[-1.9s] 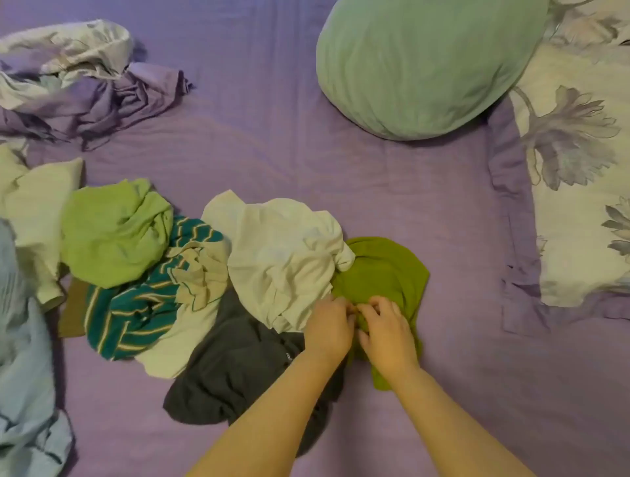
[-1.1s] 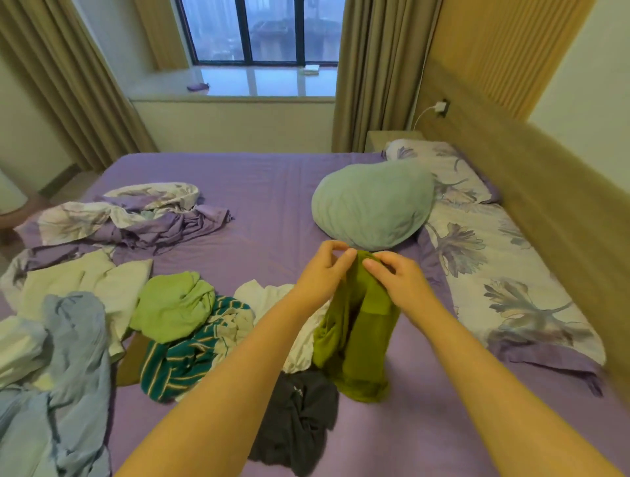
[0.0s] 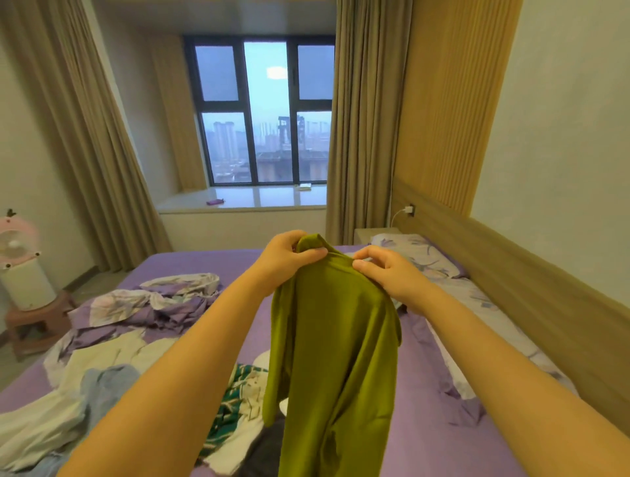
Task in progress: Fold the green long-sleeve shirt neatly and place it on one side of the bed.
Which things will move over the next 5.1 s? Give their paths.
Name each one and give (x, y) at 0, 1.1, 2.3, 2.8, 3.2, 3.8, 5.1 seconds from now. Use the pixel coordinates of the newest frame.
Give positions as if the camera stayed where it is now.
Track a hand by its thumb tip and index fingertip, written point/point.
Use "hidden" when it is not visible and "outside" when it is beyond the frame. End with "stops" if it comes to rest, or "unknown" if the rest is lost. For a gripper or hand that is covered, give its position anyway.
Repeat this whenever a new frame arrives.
olive green shirt: (335, 359) (325, 356) (334, 335) (331, 344) (335, 340) (326, 378) outside
left hand: (327, 248)/(322, 251) (261, 243)/(259, 241) (342, 242)/(347, 216) (322, 242)/(317, 255) (291, 243)/(302, 244) (275, 266)/(278, 260) outside
right hand: (353, 259)/(346, 264) (375, 261)/(370, 250) (324, 200)/(330, 212) (319, 219)/(310, 219) (356, 223)/(355, 224) (415, 267)/(408, 262) outside

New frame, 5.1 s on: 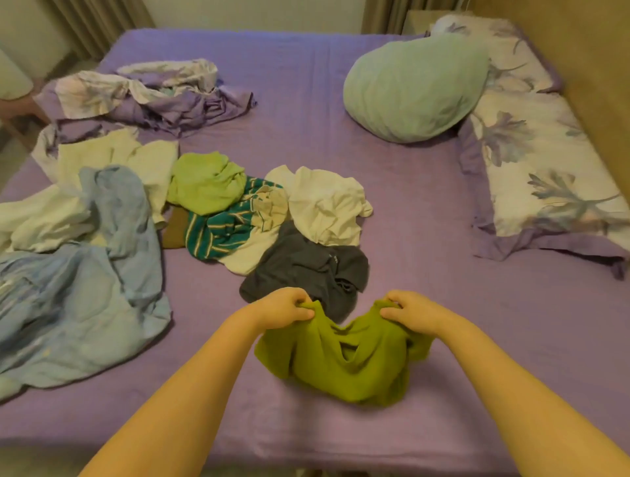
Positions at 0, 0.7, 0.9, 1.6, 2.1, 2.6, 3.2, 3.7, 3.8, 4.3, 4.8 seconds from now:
olive green shirt: (345, 364) (329, 345) (329, 345) (329, 345) (329, 345) (329, 345) (352, 364) (344, 371) (342, 370) (346, 309) (379, 233)
bundle of white, dark and striped clothes: (281, 226) (281, 226) (288, 226) (259, 206) (162, 185) (164, 213) (202, 216) stops
left hand: (313, 312)/(310, 313) (301, 253)/(291, 233) (289, 256)/(280, 231) (243, 197)/(248, 192) (125, 158)/(132, 152) (141, 216)/(140, 205) (310, 320)/(312, 307) (302, 314)/(294, 312) (302, 308)/(302, 309) (313, 205)/(309, 214) (281, 43)/(287, 27)
right hand: (381, 311)/(385, 312) (331, 245)/(333, 203) (320, 252)/(315, 209) (282, 196)/(280, 193) (168, 179)/(168, 172) (163, 233)/(164, 207) (355, 300)/(352, 290) (373, 314)/(380, 307) (372, 308)/(375, 308) (409, 223)/(408, 235) (552, 83)/(554, 93)

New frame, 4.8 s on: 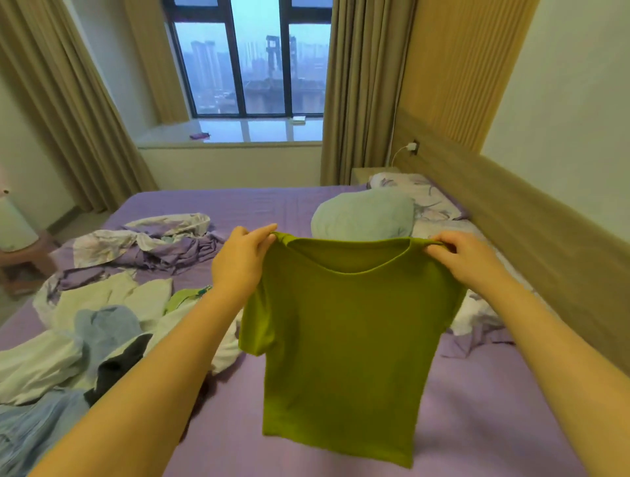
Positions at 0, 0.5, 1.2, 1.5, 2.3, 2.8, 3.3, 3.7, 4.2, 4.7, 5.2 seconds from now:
olive green shirt: (349, 344) (373, 314) (384, 350) (359, 397) (337, 396) (349, 397) (353, 393) (357, 393) (353, 392) (339, 375) (343, 375)
left hand: (270, 233)/(273, 222) (273, 206)/(276, 208) (298, 179)/(305, 178) (311, 315)/(311, 315) (298, 319)/(293, 324) (339, 339)/(342, 331) (381, 336)/(382, 329) (387, 339)/(391, 327) (408, 343)/(410, 342) (405, 359)/(405, 338) (428, 382)/(428, 366)
right hand: (423, 246)/(425, 251) (452, 218)/(447, 223) (492, 180)/(485, 182) (392, 318)/(397, 326) (362, 316)/(365, 320) (373, 336)/(380, 328) (401, 357)/(407, 356) (413, 364)/(419, 361) (431, 368)/(437, 366) (443, 369)/(455, 359) (463, 363)/(465, 373)

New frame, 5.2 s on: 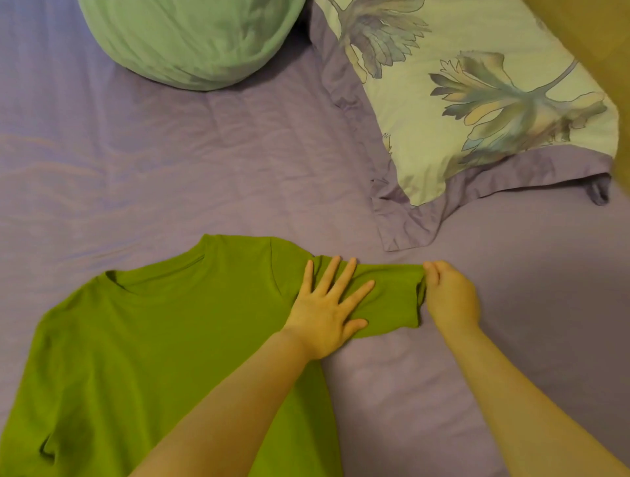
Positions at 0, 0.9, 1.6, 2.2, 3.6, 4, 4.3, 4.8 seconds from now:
olive green shirt: (192, 369) (185, 405) (185, 405) (147, 425) (64, 472) outside (146, 429) (171, 423)
left hand: (364, 318)/(365, 280) (329, 288)/(314, 255) (90, 381)/(72, 346) (23, 415)/outside outside outside outside (60, 401)/(58, 364)
right hand: (428, 263)/(431, 276) (368, 309)/(367, 281) (159, 380)/(145, 340) (39, 355)/(27, 348) (15, 437)/(52, 395) (16, 368)/(39, 341) (73, 347)/(104, 321) (112, 364)/(105, 307)

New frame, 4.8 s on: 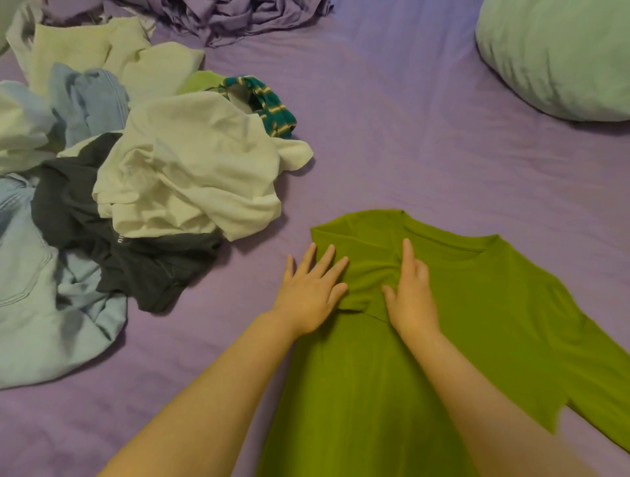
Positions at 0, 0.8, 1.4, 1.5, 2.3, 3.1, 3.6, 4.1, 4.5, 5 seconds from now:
olive green shirt: (413, 364) (410, 383) (421, 413) (428, 424) (411, 400) (388, 379) (374, 375) (374, 375) (374, 375) (399, 373)
left hand: (345, 284)/(346, 255) (327, 343)/(325, 288) outside/(279, 464) outside outside outside outside outside (592, 421)/(594, 368) (612, 381)/(579, 356)
right hand: (381, 284)/(408, 240) (385, 380)/(392, 352) outside outside outside outside outside outside outside outside

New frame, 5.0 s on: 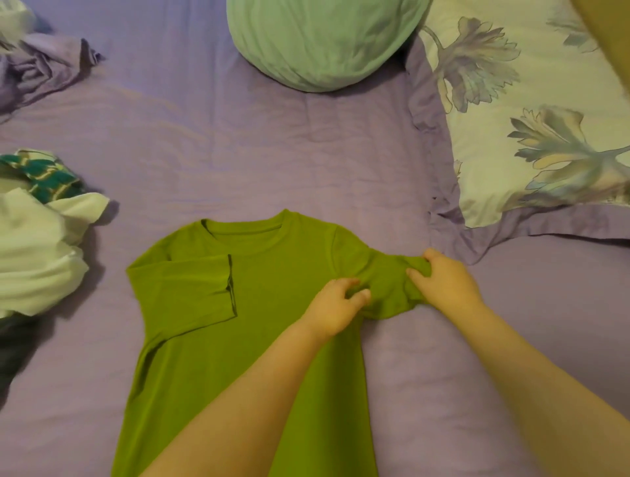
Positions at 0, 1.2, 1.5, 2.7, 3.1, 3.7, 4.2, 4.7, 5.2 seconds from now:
olive green shirt: (256, 354) (261, 358) (259, 363) (254, 401) (244, 394) (253, 342) (247, 320) (254, 305) (249, 309)
left hand: (367, 290)/(358, 278) (286, 302)/(285, 268) (285, 308)/(282, 275) outside outside (206, 328)/(196, 325) (191, 263)/(172, 277) (201, 243)/(207, 222) (279, 263)/(285, 255)
right hand: (409, 269)/(422, 269) (300, 311)/(313, 290) (300, 311)/(312, 285) outside outside (283, 321)/(293, 321) (272, 253)/(277, 250) (276, 235)/(284, 219) (320, 261)/(318, 242)

